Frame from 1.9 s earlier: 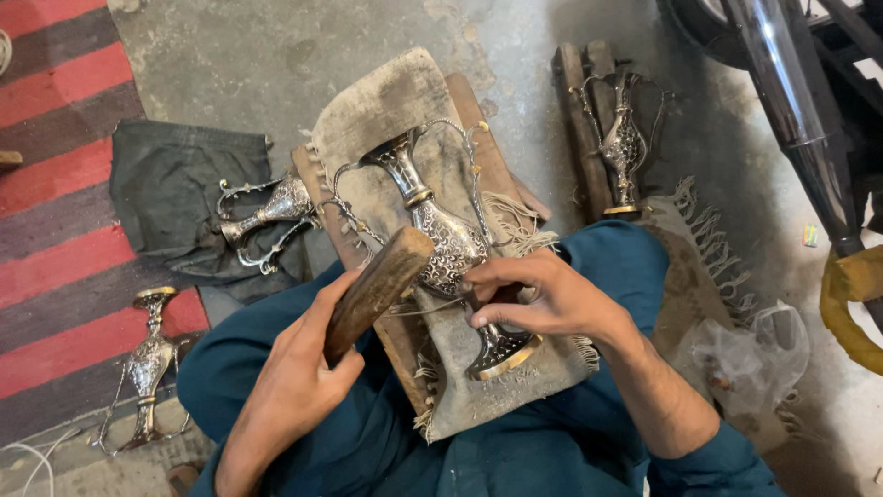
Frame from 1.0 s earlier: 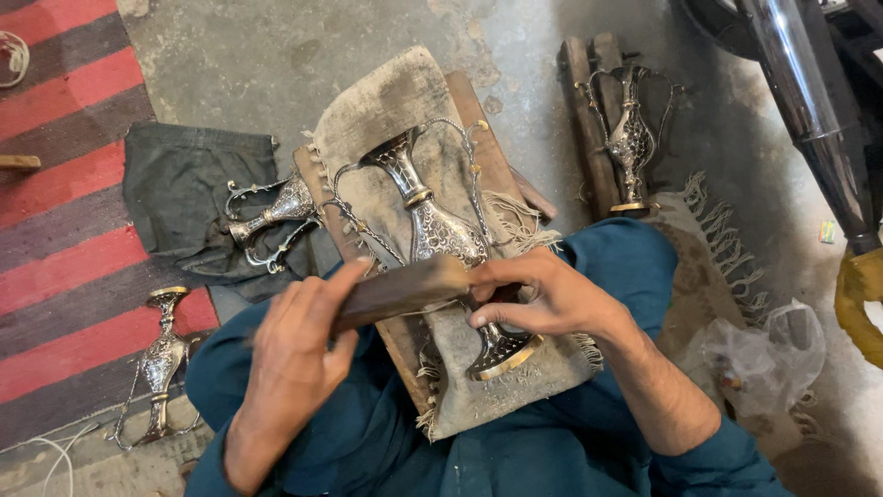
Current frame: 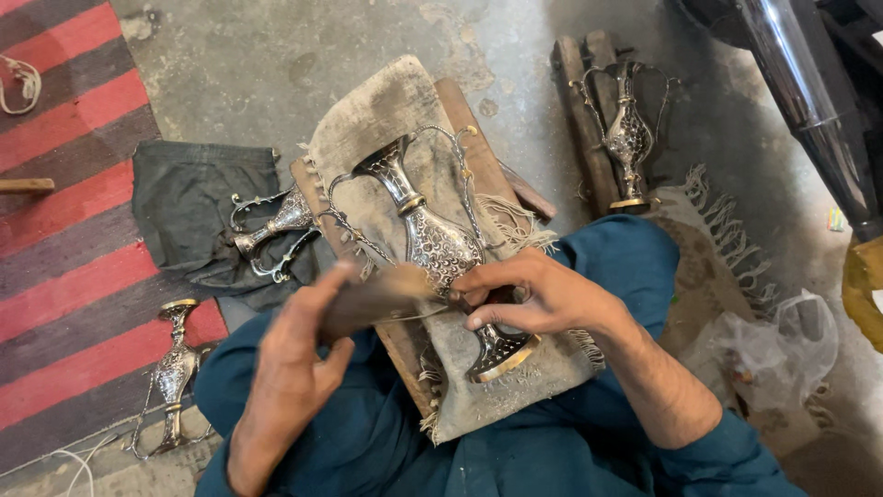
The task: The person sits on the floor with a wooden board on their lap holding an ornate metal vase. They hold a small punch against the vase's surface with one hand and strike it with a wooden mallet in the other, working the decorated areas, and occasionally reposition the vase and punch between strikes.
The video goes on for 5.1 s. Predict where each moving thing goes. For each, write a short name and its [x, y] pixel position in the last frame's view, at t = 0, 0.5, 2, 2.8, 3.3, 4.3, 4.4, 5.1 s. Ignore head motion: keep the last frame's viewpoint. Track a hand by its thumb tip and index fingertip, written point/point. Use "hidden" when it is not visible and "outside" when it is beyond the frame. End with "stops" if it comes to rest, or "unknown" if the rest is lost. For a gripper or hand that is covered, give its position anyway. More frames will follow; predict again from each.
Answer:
wooden mallet stick: [362, 302] [333, 319] [394, 321] [375, 311] [384, 318] [378, 305] [384, 312] [373, 308]
small metal punch: [461, 300] [476, 291] [436, 304] stops
left hand: [349, 338]/[342, 266] [332, 357]/[315, 292] [351, 357]/[352, 296] [345, 353]/[336, 297] [348, 351]/[351, 287] [345, 338]/[339, 281] [345, 340]/[351, 283] [348, 341]/[339, 279]
right hand: [472, 326]/[452, 290] [482, 311]/[469, 276] [441, 328]/[434, 291] [447, 330]/[437, 291] stops

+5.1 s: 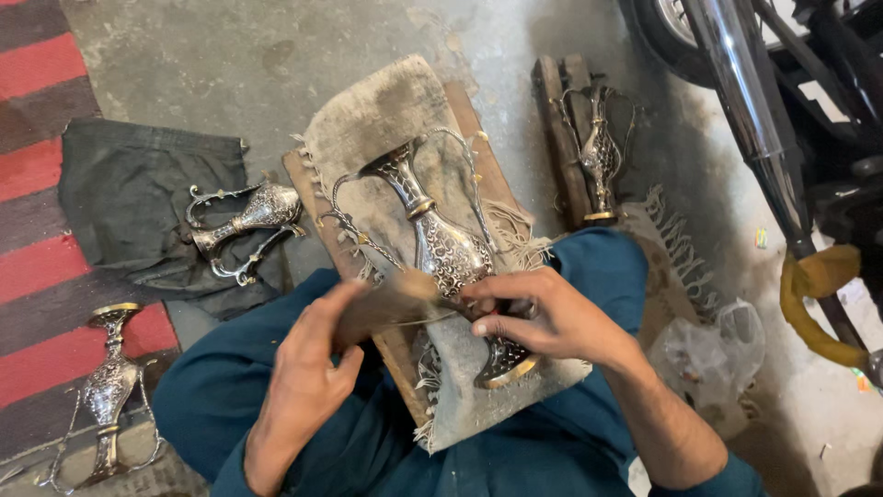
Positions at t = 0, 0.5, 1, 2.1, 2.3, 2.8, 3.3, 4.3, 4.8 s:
wooden mallet stick: [368, 312] [358, 328] [368, 424] [368, 424] [368, 424] [368, 424] [368, 424] hidden hidden
small metal punch: [465, 305] [498, 290] [545, 262] [538, 301] [535, 299] [539, 295] [540, 292] [566, 325] [564, 324]
ornate two-handled metal vase: [451, 255] [451, 255] [451, 255] [116, 220] [208, 210] [267, 211] stops
ornate two-handled metal vase: [109, 388] [109, 388] [109, 388] [109, 388] [109, 388] [109, 388] [103, 399] [401, 262] [400, 273]
thin string: [433, 319] [433, 319] [433, 319] [433, 319] [433, 319] [433, 319] [433, 319] [470, 322] [468, 319]
left hand: [360, 346]/[356, 280] [341, 378]/[339, 315] [335, 306]/[321, 270] outside [80, 213]/[99, 220] [126, 229]/[100, 215] [138, 374]/[54, 372] [370, 313]/[439, 252] [367, 350]/[427, 263]
right hand: [475, 329]/[462, 297] [506, 305]/[491, 278] [530, 271]/[545, 252] [525, 302]/[521, 294] [525, 300]/[522, 290] [526, 296]/[523, 288] [530, 293]/[524, 284] [545, 334]/[540, 315] [543, 328]/[540, 310]

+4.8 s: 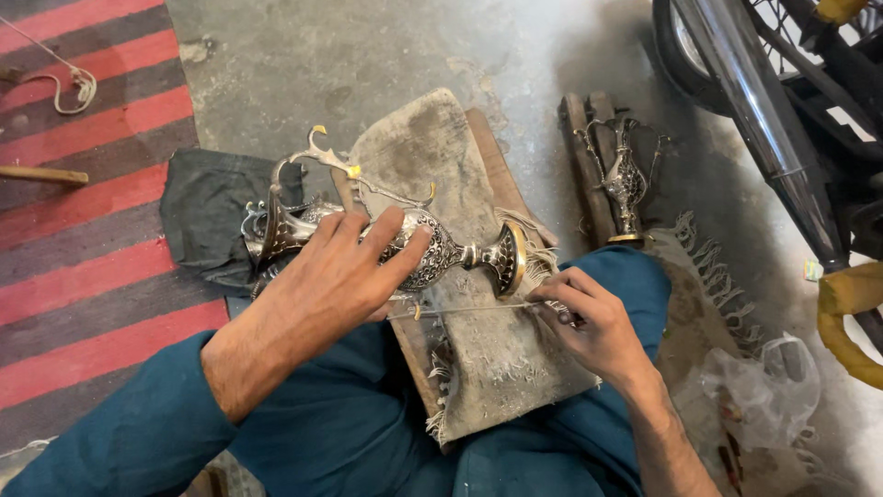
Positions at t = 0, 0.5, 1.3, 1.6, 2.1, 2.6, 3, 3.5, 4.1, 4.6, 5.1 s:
wooden mallet stick: hidden hidden hidden hidden hidden hidden [395, 394] [325, 388] [383, 325] [384, 306] [331, 319]
small metal punch: [559, 309] [558, 291] [541, 268] [531, 240] [565, 236] [525, 257] [484, 275] [452, 284] [444, 285] [440, 283] [478, 266]
ornate two-handled metal vase: [411, 250] [414, 243] [461, 221] [461, 221] [460, 240] stops
thin string: [476, 308] [470, 303] [473, 295] [460, 288] [472, 286] [451, 299] stops
left hand: [378, 308]/[426, 229] [389, 265]/[448, 239] [423, 272]/[449, 247] [472, 342]/[491, 296] [493, 367]/[493, 325] [424, 368]/[399, 333] [410, 359]/[391, 319] [346, 409]/[325, 364] [389, 358]/[368, 304] [371, 337]/[346, 282] [358, 342]/[336, 299]
right hand: [541, 314]/[536, 295] [539, 292]/[531, 278] [518, 278]/[517, 275] [511, 251]/[514, 243] [556, 247]/[564, 230] [532, 263]/[520, 249] [488, 291]/[478, 265] [459, 302]/[444, 273] [451, 306]/[438, 284] [449, 303]/[433, 283] [479, 279]/[469, 256]

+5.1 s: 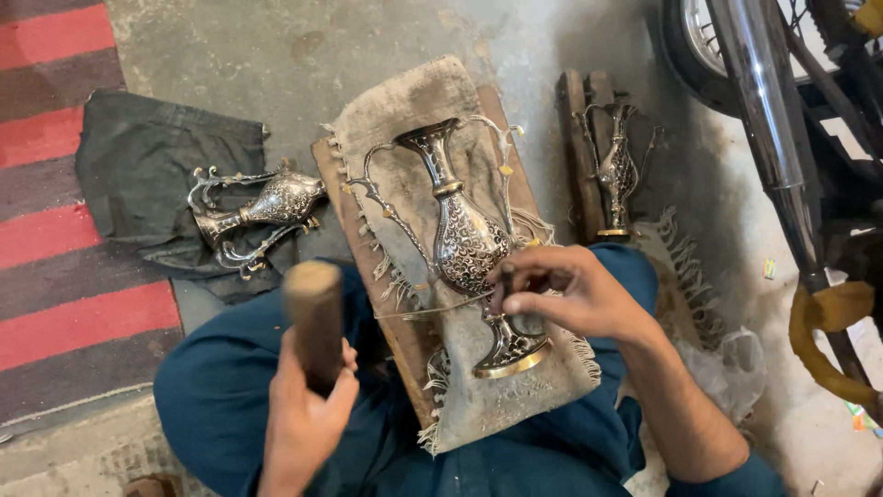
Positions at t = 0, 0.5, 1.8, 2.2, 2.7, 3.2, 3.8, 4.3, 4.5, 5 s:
wooden mallet stick: [316, 331] [345, 336] [399, 275] [389, 276] [388, 280] [396, 291] [390, 280] [391, 286] [383, 282] [337, 279]
small metal punch: [502, 289] [495, 297] [493, 293] [493, 292] [502, 293] [500, 293] [499, 291] [501, 290] [502, 290] [521, 283]
left hand: [352, 364]/[326, 313] [384, 381]/[369, 339] [371, 330]/[386, 249] [364, 318]/[379, 241] [361, 332]/[362, 261] [367, 331]/[389, 252] [365, 317]/[384, 245] [374, 316]/[384, 238] [372, 316]/[380, 238] [351, 330]/[335, 259]
right hand: [504, 305]/[492, 275] [502, 315]/[491, 288] [503, 314]/[487, 280] [500, 318]/[489, 283] [506, 315]/[494, 275] [505, 318]/[492, 276] [505, 315]/[493, 275] [504, 316]/[490, 276] [505, 315]/[492, 275] [525, 299]/[513, 274]

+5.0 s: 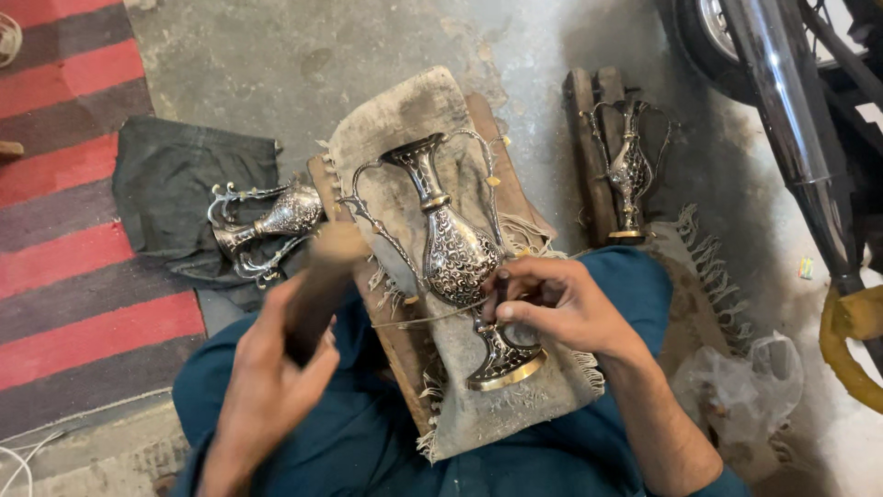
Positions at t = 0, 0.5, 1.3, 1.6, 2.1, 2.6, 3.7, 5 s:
wooden mallet stick: [317, 293] [290, 351] [367, 296] [356, 293] [354, 299] [357, 316] [346, 313] [349, 312]
small metal punch: [501, 293] [474, 304] [467, 304] stops
left hand: [333, 342]/[314, 274] [386, 369]/[371, 335] [359, 355]/[366, 291] [360, 354]/[360, 285] [354, 357]/[360, 283] [349, 358]/[361, 289] [339, 363]/[342, 299] [349, 345]/[352, 282]
right hand: [504, 309]/[493, 284] [477, 330]/[470, 293] stops

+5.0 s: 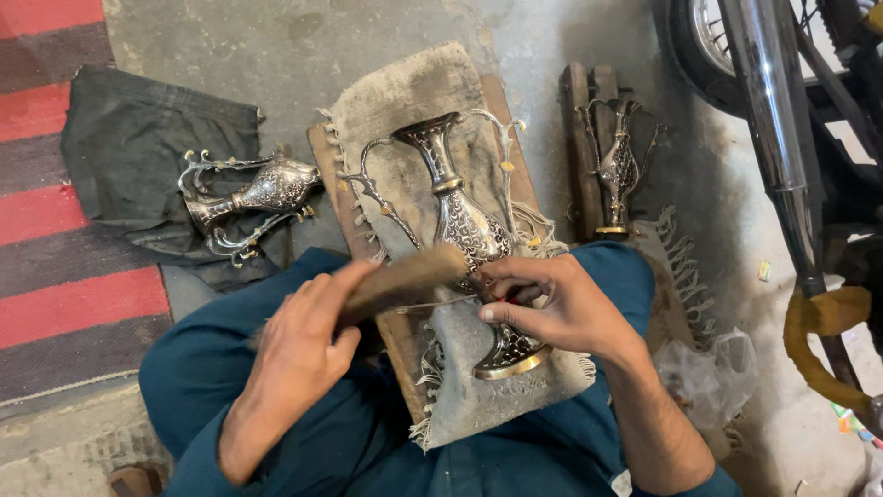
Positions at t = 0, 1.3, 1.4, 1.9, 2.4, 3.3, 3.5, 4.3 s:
wooden mallet stick: [379, 290] [369, 287] [377, 310] [396, 415] outside outside outside hidden
small metal punch: [481, 291] [484, 291] [487, 290] [537, 290] [566, 284] [545, 113] [561, 190] hidden
ornate two-handled metal vase: [470, 239] [470, 239] [470, 239] [470, 239] [453, 231] [420, 294] [422, 263] [452, 248]
thin string: [450, 301] [450, 301] [450, 301] [450, 301] [450, 301] [428, 181] [433, 231] [455, 191]
left hand: [354, 328]/[362, 261] [358, 331]/[361, 255] [348, 340]/[368, 268] [378, 458]/[382, 405] [479, 124]/[454, 92] [308, 389]/[301, 389] [396, 396]/[389, 398] [474, 380]/[477, 356]
right hand: [485, 317]/[478, 280] [492, 316]/[484, 280] [496, 316]/[487, 281] [534, 312]/[545, 285] [549, 298]/[556, 282] [525, 119]/[507, 111] [549, 214]/[528, 198] [490, 202]/[478, 181]

